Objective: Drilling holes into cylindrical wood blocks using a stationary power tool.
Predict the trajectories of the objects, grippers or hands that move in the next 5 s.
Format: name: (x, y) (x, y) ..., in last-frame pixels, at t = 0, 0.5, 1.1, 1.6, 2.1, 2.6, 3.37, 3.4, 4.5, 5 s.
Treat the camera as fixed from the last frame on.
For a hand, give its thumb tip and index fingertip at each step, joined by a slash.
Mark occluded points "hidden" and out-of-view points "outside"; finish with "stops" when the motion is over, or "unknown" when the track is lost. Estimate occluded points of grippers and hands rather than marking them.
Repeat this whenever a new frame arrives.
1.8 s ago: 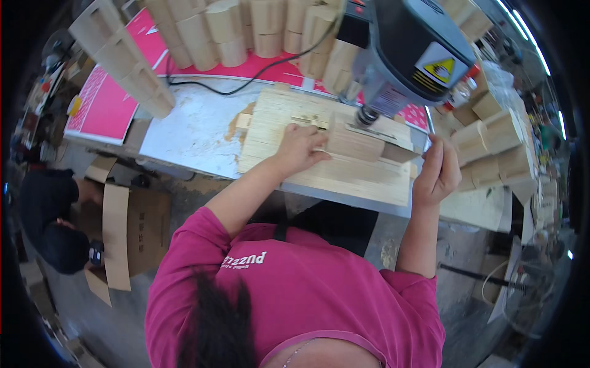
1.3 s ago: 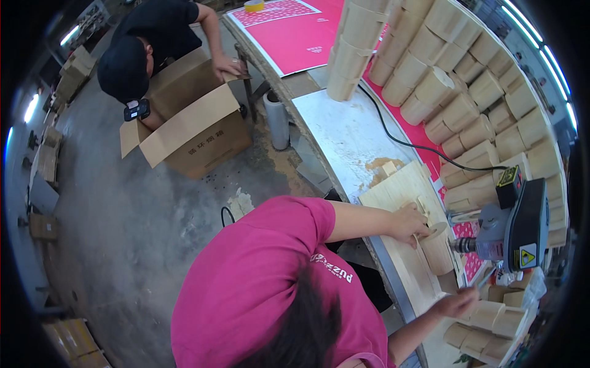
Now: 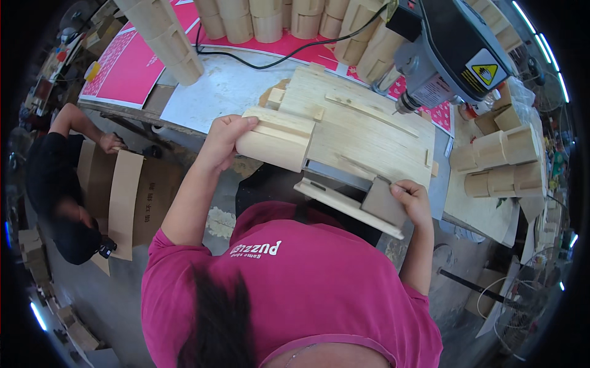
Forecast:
slotted wooden cylinder: (275, 139) (299, 151) (361, 149) (376, 125) (366, 121) (363, 120) (373, 126) (378, 127) stops
wooden drilling jig with metal guide: (376, 202) (387, 186) (398, 170) (412, 142) (405, 140) (402, 139) (410, 143) (415, 146) stops
drill press lever with red knob: (470, 111) (470, 111) (470, 111) (470, 111) (470, 111) (464, 120) (487, 69) (489, 66) (484, 80) (496, 78)
left hand: (253, 116)/(254, 129) (280, 124)/(276, 140) (344, 152)/(341, 140) (346, 142)/(350, 120) (335, 136)/(341, 116) (333, 136)/(337, 116) (344, 140)/(349, 120) (349, 141)/(354, 121) (349, 141)/(353, 122) (363, 146)/(361, 126)
right hand: (393, 188)/(393, 186) (404, 193)/(409, 179) (401, 173)/(407, 160) (415, 142)/(423, 132) (516, 83)/(519, 74) (481, 119)/(476, 125) (496, 61)/(490, 67) (496, 52)/(490, 56) (495, 80)/(491, 82) (428, 143)/(431, 132)

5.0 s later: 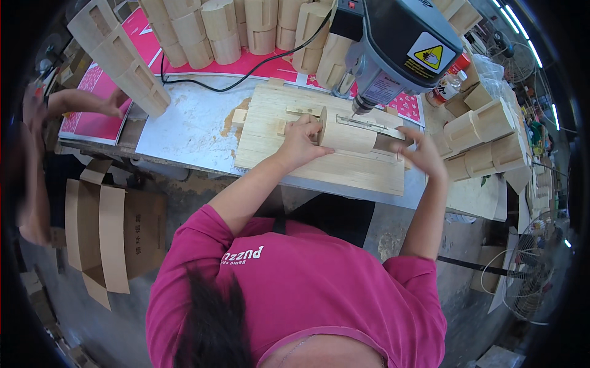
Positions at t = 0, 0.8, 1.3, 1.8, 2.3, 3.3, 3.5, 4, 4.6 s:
slotted wooden cylinder: (348, 133) (192, 113) (159, 113) stops
slotted wooden cylinder: (219, 18) (219, 18) (219, 18) (219, 18) (221, 15) (284, 159) (311, 161) (325, 155) (331, 125)
wooden drilling jig with metal guide: (387, 144) (351, 185) (349, 192) (350, 192) (349, 196) (358, 168) (360, 170) (366, 168) (370, 137)
left hand: (332, 153)/(328, 133) (164, 112)/(192, 111) (163, 112)/(150, 109) (200, 55)/(174, 39) (236, 22)/(206, 22) (298, 145)/(297, 133) (312, 110)/(316, 117) (305, 176)/(297, 147) (305, 149)/(304, 126)
right hand: (397, 139)/(400, 127) (371, 169)/(366, 171) (370, 174)/(366, 173) (370, 175)/(366, 173) (367, 180)/(363, 178) (386, 166)/(385, 156) (384, 166)/(383, 156) (376, 167)/(389, 157) (378, 138)/(389, 126)

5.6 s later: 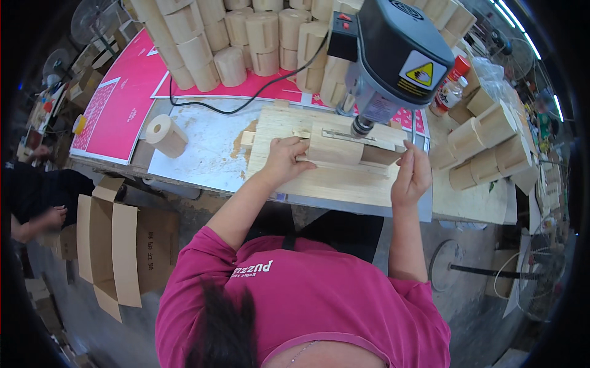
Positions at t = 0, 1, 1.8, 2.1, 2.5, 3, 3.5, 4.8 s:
slotted wooden cylinder: (336, 145) (353, 149) (354, 151) (352, 148) (282, 176) (262, 184) (308, 175) (333, 145)
wooden drilling jig with metal guide: (375, 155) (390, 159) (392, 161) (390, 158) (370, 200) (371, 212) (369, 188) (374, 155)
drill press lever with red knob: (413, 132) (422, 124) (448, 57) (450, 64) stops
left hand: (311, 168)/(309, 148) (329, 171)/(329, 150) (330, 171)/(328, 151) (334, 167)/(327, 152) (262, 176)/(251, 174) (239, 161)/(243, 173) (290, 153)/(293, 162) (308, 167)/(309, 147)
right hand: (407, 150)/(405, 142) (430, 134)/(425, 137) (440, 45)/(438, 56) (408, 131)/(410, 117) (385, 188)/(382, 186) (391, 203)/(391, 195) (388, 187)/(390, 179) (397, 146)/(402, 131)

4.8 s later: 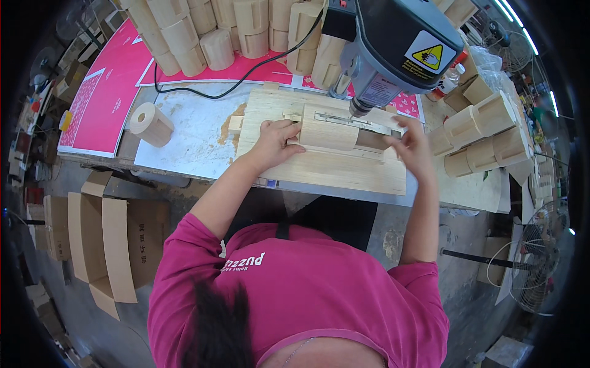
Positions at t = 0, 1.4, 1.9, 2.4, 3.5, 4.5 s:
slotted wooden cylinder: (328, 130) (348, 133) (347, 134) (346, 133) (244, 160) (317, 153)
wooden drilling jig with metal guide: (371, 141) (389, 143) (388, 144) (387, 143) (357, 200) (364, 165)
drill press lever with red knob: (460, 57) (455, 50) (423, 116) (431, 118) (461, 57) (461, 57)
left hand: (302, 152)/(303, 132) (319, 153)/(321, 132) (319, 154)/(322, 132) (319, 153)/(318, 138) (220, 143)/(225, 147) (299, 142)/(293, 145)
right hand: (395, 133)/(401, 117) (449, 28)/(447, 31) (427, 129)/(420, 129) (436, 114)/(429, 117) (374, 188)/(373, 183) (383, 163)/(383, 154)

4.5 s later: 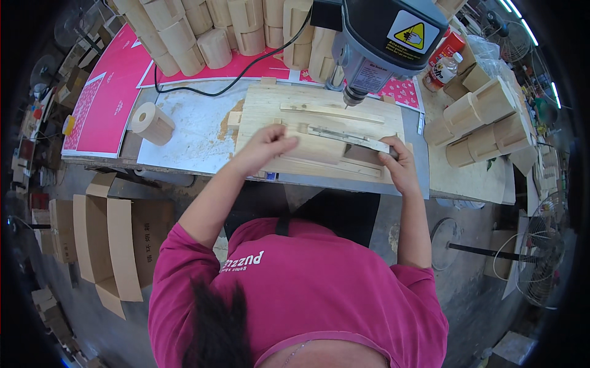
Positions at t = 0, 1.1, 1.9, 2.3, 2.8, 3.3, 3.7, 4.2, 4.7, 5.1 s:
slotted wooden cylinder: (314, 145) (325, 123) (325, 124) (328, 124) (345, 126) (346, 128) (346, 125) (273, 146) (122, 114) (128, 109)
wooden drilling jig with metal guide: (362, 156) (367, 131) (367, 132) (371, 132) (385, 134) (384, 135) (386, 134) (368, 161) (365, 162) (363, 165)
drill press lever with red knob: (453, 43) (453, 43) (405, 105) (442, 59) (424, 89) (410, 105) (443, 29) (440, 37) stops
left hand: (296, 136)/(290, 139) (300, 146)/(299, 124) (300, 146)/(298, 126) (305, 147)/(304, 126) (319, 146)/(316, 129) (319, 147)/(318, 128) (331, 146)/(324, 126) (270, 169)/(260, 145) (131, 110)/(115, 102) (137, 108)/(123, 99)
right hand: (381, 153)/(381, 145) (384, 120)/(395, 96) (396, 124)/(394, 120) (443, 67)/(439, 73) (435, 90)/(430, 95) (406, 121)/(403, 119) (439, 19)/(432, 16) (390, 161)/(391, 149) (385, 164)/(389, 152) (385, 167)/(389, 157)

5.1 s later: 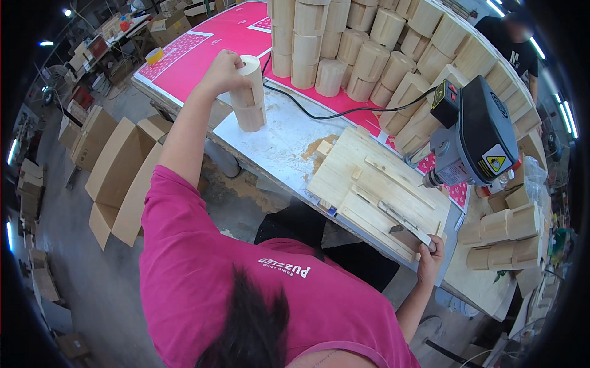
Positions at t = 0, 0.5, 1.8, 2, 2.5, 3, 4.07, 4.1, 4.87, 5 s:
slotted wooden cylinder: (330, 78) (330, 78) (330, 94) (334, 138) (341, 201) (349, 209) (401, 195) (401, 193) (390, 187) (392, 187)
wooden drilling jig with metal guide: (404, 236) (403, 238) (393, 234) (390, 237) (398, 237) (399, 237) (425, 218) (425, 216) (419, 209) (420, 210)
drill press lever with red knob: (482, 190) (482, 190) (482, 190) (482, 190) (482, 190) (482, 190) hidden hidden (508, 153) (510, 152)
left hand: (248, 85)/(239, 69) (245, 86)/(235, 71) (324, 86)/(313, 78) (323, 116)/(325, 105) (358, 199)/(357, 182) (366, 204)/(369, 194) (368, 213)/(382, 184) (369, 210)/(382, 181) (361, 197)/(373, 177) (363, 197)/(374, 178)
right hand: (421, 245)/(427, 238) (419, 247)/(426, 239) (402, 241)/(409, 234) (402, 242)/(410, 233) (415, 243)/(422, 232) (415, 243)/(422, 233) (426, 222)/(437, 219) (427, 220)/(437, 216) (523, 148)/(514, 139) (512, 135)/(502, 142)

